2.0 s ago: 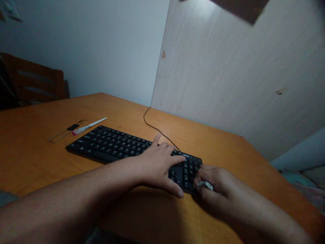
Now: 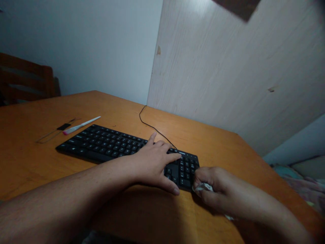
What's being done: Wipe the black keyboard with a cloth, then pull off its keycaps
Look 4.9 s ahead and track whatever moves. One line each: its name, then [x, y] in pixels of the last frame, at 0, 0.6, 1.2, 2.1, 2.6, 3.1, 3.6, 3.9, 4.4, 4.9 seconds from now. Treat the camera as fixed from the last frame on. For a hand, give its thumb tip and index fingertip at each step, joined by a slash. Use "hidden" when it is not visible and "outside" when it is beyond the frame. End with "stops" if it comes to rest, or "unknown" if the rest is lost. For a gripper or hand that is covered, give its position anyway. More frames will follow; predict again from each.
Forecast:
black keyboard: [131, 152] [130, 151] [130, 152] [132, 152] [134, 154] [141, 157] stops
crumpled white cloth: [203, 187] [207, 159] [207, 173] [209, 178] [208, 160] [203, 156] [199, 154] [192, 149] [181, 150] [188, 150]
left hand: [177, 192]/[182, 157] [178, 195]/[182, 156] [179, 195]/[182, 156] [173, 192]/[182, 152] [156, 187]/[168, 147] [169, 196]/[177, 150] [174, 197]/[175, 156] stops
right hand: [206, 194]/[204, 198] [203, 160]/[203, 162] [207, 183]/[204, 182] [204, 186]/[203, 186] [201, 161]/[203, 162] [197, 157]/[197, 157] [194, 155]/[193, 156] [187, 152]/[186, 152] [181, 153]/[178, 153] [186, 154]/[186, 156]

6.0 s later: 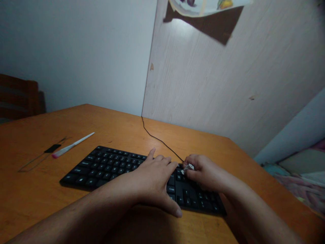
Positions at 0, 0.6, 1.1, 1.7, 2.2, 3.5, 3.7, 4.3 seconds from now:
crumpled white cloth: [188, 168] [194, 167] [189, 175] [192, 181] [196, 185] [188, 191] [184, 186] [181, 162]
left hand: [183, 214]/[180, 168] [182, 218]/[180, 168] [183, 215]/[180, 168] [182, 214]/[179, 170] [182, 213]/[180, 169] [178, 215]/[178, 165] [175, 212]/[174, 163] [171, 218]/[172, 166]
right hand: [190, 173]/[186, 173] [193, 171]/[192, 172] [193, 181]/[189, 180] [195, 187]/[191, 186] [203, 192]/[195, 190] [193, 197]/[187, 197] [187, 193]/[183, 194] [179, 166]/[178, 167]

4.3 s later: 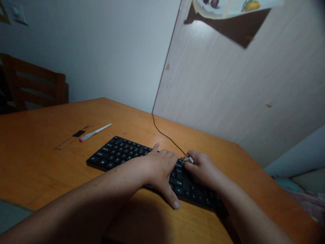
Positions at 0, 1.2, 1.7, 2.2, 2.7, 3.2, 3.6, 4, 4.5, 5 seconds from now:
black keyboard: [154, 169] [166, 171] [166, 171] [166, 172] [167, 171] [168, 172] [168, 173] [169, 173] [169, 173] [172, 164]
crumpled white cloth: [189, 160] [195, 162] [192, 164] [195, 169] [197, 176] [196, 176] [197, 180] [192, 180] [196, 178] [196, 167]
left hand: [178, 207]/[180, 162] [188, 207]/[184, 165] [190, 208]/[183, 167] [189, 208]/[183, 168] [187, 207]/[183, 168] [188, 208]/[182, 169] [187, 208]/[183, 168] [187, 207]/[183, 167] [187, 207]/[182, 168] [186, 190]/[183, 158]
right hand: [187, 163]/[186, 164] [195, 165]/[191, 164] [194, 168]/[190, 168] [198, 172]/[194, 172] [200, 181]/[196, 180] [197, 182]/[193, 180] [201, 186]/[197, 186] [195, 186]/[193, 186] [201, 184]/[198, 184] [198, 172]/[196, 172]

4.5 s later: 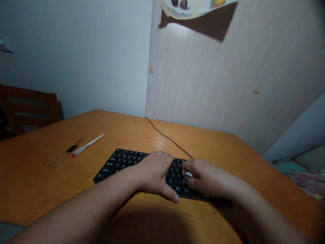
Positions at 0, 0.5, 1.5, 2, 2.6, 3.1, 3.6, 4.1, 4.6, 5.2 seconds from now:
black keyboard: [161, 174] [164, 164] [164, 146] [162, 146] [163, 155] [163, 156] stops
crumpled white cloth: [188, 175] [188, 164] [185, 147] [186, 146] [194, 159] [192, 166] [192, 166] [192, 167] [189, 166] [186, 167]
left hand: [179, 203]/[174, 167] [178, 188]/[176, 157] [175, 161]/[173, 139] [171, 163]/[171, 142] [173, 179]/[176, 146] [171, 177]/[169, 150] stops
right hand: [193, 180]/[190, 180] [191, 169]/[188, 169] [187, 151]/[184, 149] [186, 149]/[185, 148] [192, 161]/[192, 162] [193, 167]/[192, 169] [191, 168]/[190, 170] [192, 168]/[190, 170] [190, 168]/[188, 169] [187, 169]/[184, 170]

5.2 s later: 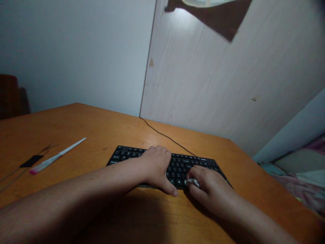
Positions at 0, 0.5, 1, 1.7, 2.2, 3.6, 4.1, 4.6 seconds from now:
black keyboard: [167, 169] [167, 168] [172, 175] stops
crumpled white cloth: [192, 182] [192, 181] [191, 188] [198, 176] [192, 177] [193, 168] [192, 165] [194, 159]
left hand: [178, 197]/[169, 161] [178, 197]/[169, 161] [188, 204]/[176, 167] [188, 204]/[175, 167] [187, 203]/[175, 167] [187, 204]/[174, 167] [188, 205]/[174, 167] [188, 205]/[177, 166]
right hand: [194, 185]/[191, 186] [194, 184]/[191, 185] [194, 191]/[192, 192] [196, 179]/[194, 181] [193, 180]/[190, 182] [190, 168]/[189, 170] [190, 165]/[188, 167] [191, 158]/[190, 159]

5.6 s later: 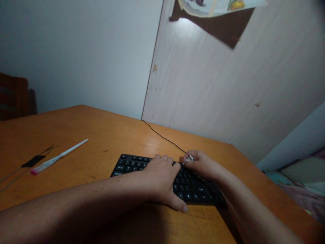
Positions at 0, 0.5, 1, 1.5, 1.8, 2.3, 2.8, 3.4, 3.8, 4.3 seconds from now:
crumpled white cloth: [188, 159] [188, 155] [184, 156] [187, 154] [186, 158] [183, 163] [189, 164] [184, 168] [186, 167] [187, 167]
left hand: [191, 214]/[178, 173] [189, 212]/[178, 171] [188, 213]/[179, 166] [179, 191]/[173, 160] [176, 150]/[171, 161] [175, 155]/[172, 169] [155, 142]/[147, 153] [142, 142]/[135, 150] [144, 143]/[138, 151] [146, 144]/[141, 152]
right hand: [187, 165]/[185, 164] [185, 162]/[185, 162] [182, 162]/[181, 162] [182, 158]/[183, 159] [181, 157]/[181, 156] [175, 166]/[174, 164] [185, 169]/[187, 172] [184, 176]/[182, 177] [188, 175]/[187, 177] [189, 175]/[188, 176]

